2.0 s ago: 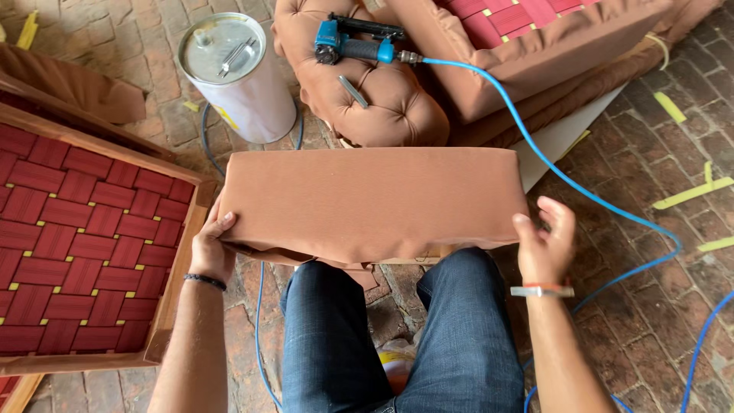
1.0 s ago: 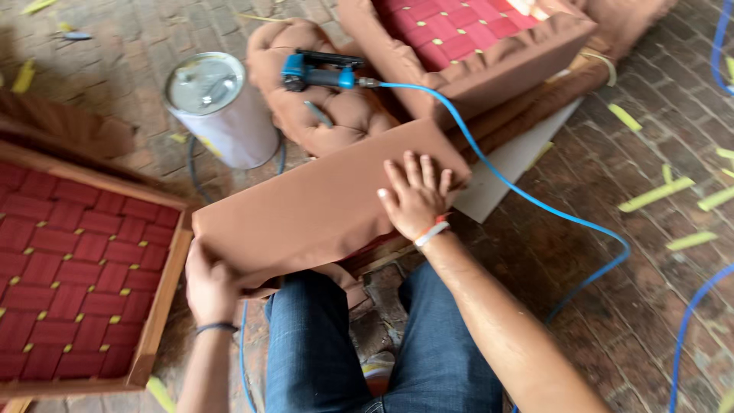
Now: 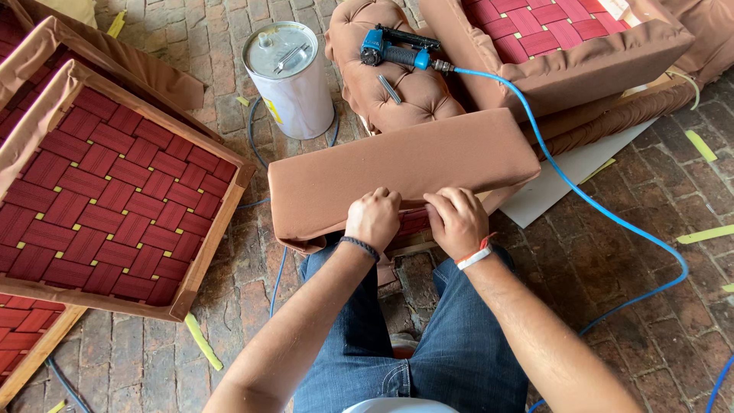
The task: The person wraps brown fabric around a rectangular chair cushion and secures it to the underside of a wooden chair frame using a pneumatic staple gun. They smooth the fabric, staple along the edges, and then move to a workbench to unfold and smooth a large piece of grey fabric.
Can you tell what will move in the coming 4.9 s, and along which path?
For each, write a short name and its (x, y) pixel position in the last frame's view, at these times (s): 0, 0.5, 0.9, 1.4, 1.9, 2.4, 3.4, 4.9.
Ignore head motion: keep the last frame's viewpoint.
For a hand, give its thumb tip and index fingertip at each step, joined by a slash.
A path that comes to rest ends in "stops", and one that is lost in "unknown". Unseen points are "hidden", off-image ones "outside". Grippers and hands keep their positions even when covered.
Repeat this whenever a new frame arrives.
wooden chair seat frame wrapped in brown fabric: (401, 179) (390, 201) (378, 232) (373, 231) (378, 229) (375, 223) (379, 217) (395, 190)
left hand: (394, 207)/(393, 202) (385, 227)/(390, 224) (364, 242)/(363, 239) (369, 237)/(362, 235) (371, 250)/(367, 243) (366, 250)/(366, 244) (370, 250)/(370, 236) (404, 159)/(415, 144)
right hand: (425, 204)/(425, 192) (427, 227)/(418, 217) (405, 251)/(391, 245) (398, 252)/(391, 244) (384, 255)/(391, 242) (393, 256)/(391, 243) (385, 244)/(387, 227) (397, 232)/(396, 232)

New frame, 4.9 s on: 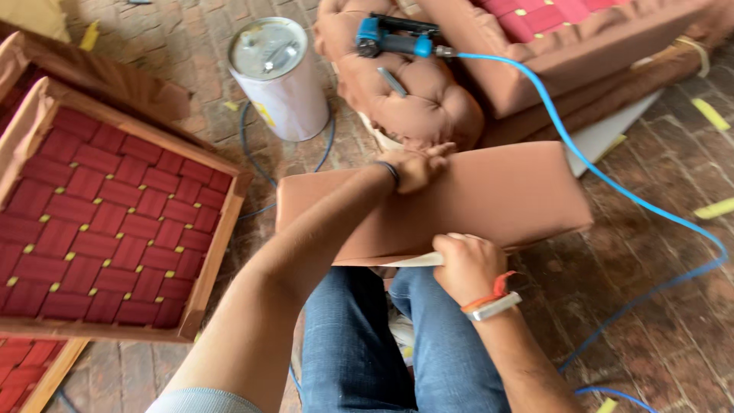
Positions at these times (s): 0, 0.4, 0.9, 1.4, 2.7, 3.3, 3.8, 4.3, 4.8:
wooden chair seat frame wrapped in brown fabric: (434, 204) (432, 215) (428, 205) (418, 151) (412, 151) (417, 160) (417, 159) (415, 156) (408, 174)
blue pneumatic staple gun: (395, 39) (395, 39) (395, 39) (395, 39) (493, 156) (438, 225) (439, 230) (534, 201) (514, 207)
left hand: (438, 167)/(447, 148) (431, 254)/(436, 202) (425, 239)/(443, 190) (416, 185)/(442, 125) (406, 187)/(430, 125) (398, 191)/(431, 138) (397, 197)/(431, 138) (424, 140)/(411, 117) (383, 136)/(368, 141)
right hand: (445, 256)/(445, 257) (433, 257)/(428, 257) (435, 242)/(436, 250) (458, 136)/(456, 141) (476, 172)/(491, 135) (443, 237)/(444, 212) (448, 244)/(449, 215) (537, 214)/(549, 182) (522, 217)/(528, 184)

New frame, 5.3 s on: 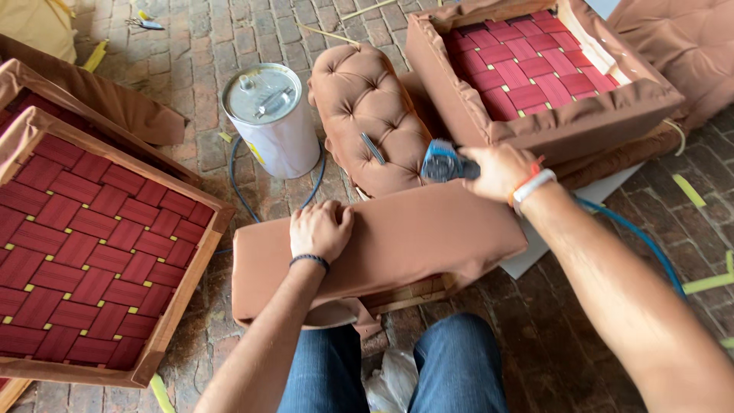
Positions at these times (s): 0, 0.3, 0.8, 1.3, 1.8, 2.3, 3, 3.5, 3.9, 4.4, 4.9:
wooden chair seat frame wrapped in brown fabric: (376, 250) (377, 234) (367, 243) (375, 280) (370, 282) (367, 271) (374, 278) (378, 301) (374, 286) (378, 270) (377, 257)
blue pneumatic staple gun: (456, 164) (483, 101) (492, 123) stops
left hand: (350, 210)/(337, 209) (348, 199)/(338, 197) (349, 203)/(339, 204) (347, 239)/(339, 232) (423, 294)/(406, 242) (423, 303)/(418, 240) (433, 326)/(424, 258) (478, 244)/(486, 226) (439, 259)/(448, 222) (456, 280)/(470, 241) (480, 277)/(505, 240)
right hand: (469, 182)/(463, 152) (481, 117)/(469, 86) (456, 182)/(460, 165) (450, 273)/(456, 246) (443, 281)/(453, 254) (477, 289)/(492, 283) (507, 286)/(489, 269) (511, 306)/(494, 288) (512, 295)/(496, 276) (514, 277)/(496, 253) (514, 264)/(508, 236)

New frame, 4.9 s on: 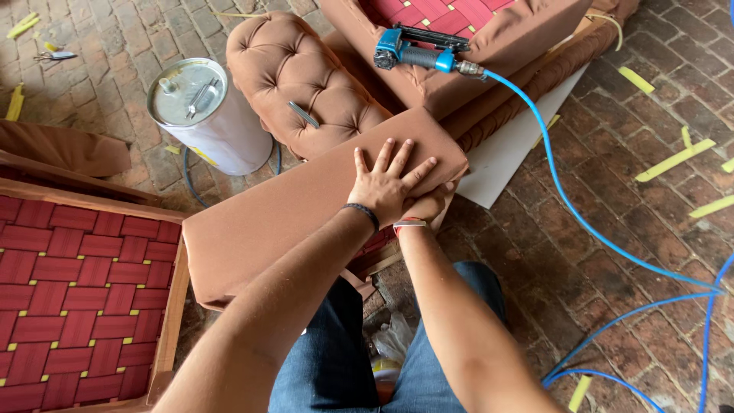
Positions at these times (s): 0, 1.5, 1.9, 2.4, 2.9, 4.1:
blue pneumatic staple gun: (417, 52) (478, 63) (480, 227) (475, 226) (460, 228) (384, 269)
left hand: (423, 198)/(438, 155) (409, 187)/(439, 150) (418, 205)/(442, 163) (421, 200)/(443, 164) (412, 199)/(442, 166) (332, 251)/(362, 198)
right hand: (458, 179)/(450, 155) (461, 81)/(471, 77) (465, 241)/(477, 237) (457, 237)/(468, 225) (444, 244)/(456, 233) (377, 281)/(387, 276)

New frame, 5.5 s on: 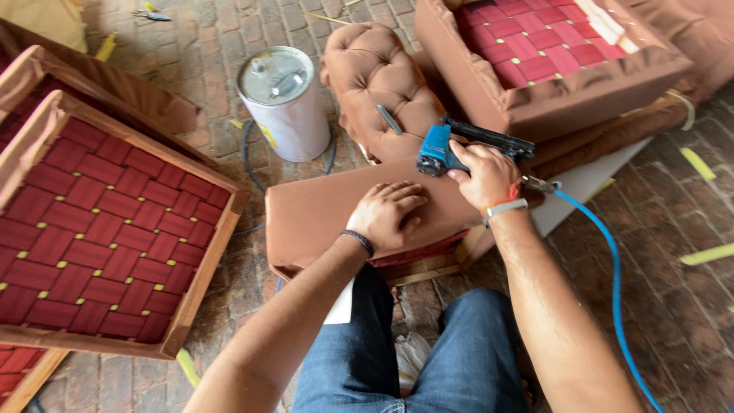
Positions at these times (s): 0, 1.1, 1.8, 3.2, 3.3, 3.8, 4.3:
wooden chair seat frame wrapped in brown fabric: (376, 218) (398, 215) (386, 213) (378, 215) stops
left hand: (416, 221)/(422, 199) (328, 199)/(306, 175) (320, 222)/(302, 198) (306, 269)/(305, 265) (307, 269)/(305, 265) (270, 181)/(272, 182) (389, 179)/(399, 158)
right hand: (451, 175)/(451, 141) (448, 170)/(455, 141) (364, 256)/(380, 213) (324, 265)/(319, 260) (321, 273)/(320, 264) (323, 264)/(321, 271) (319, 267)/(321, 270)

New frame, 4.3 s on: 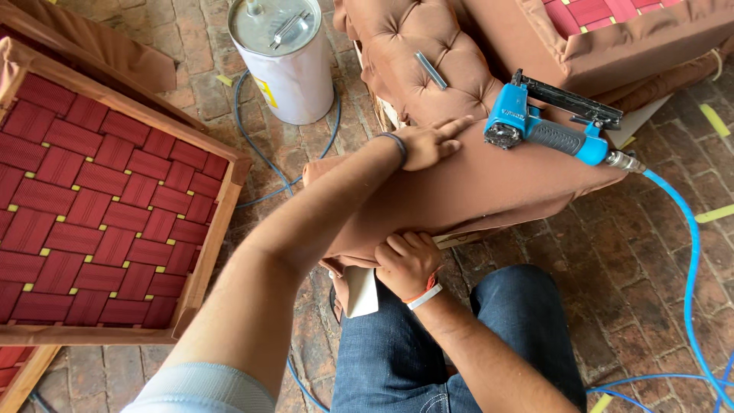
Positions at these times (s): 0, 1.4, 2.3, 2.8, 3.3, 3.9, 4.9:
wooden chair seat frame wrapped in brown fabric: (453, 186) (472, 188) (467, 190) (472, 190) stops
blue pneumatic staple gun: (550, 124) (547, 119) (409, 275) (389, 287) (381, 297) (469, 263) (444, 273)
left hand: (459, 144)/(465, 118) (379, 250)/(408, 189) (377, 252)/(406, 189) (364, 236)/(393, 189) (373, 206)/(385, 170) (415, 179)/(404, 142) (412, 179)/(403, 148)
right hand: (384, 252)/(389, 257) (515, 145)/(556, 100) (397, 302)/(414, 260) (383, 306)/(393, 275) (379, 314)/(385, 280) (462, 273)/(473, 251) (441, 285)/(450, 262)

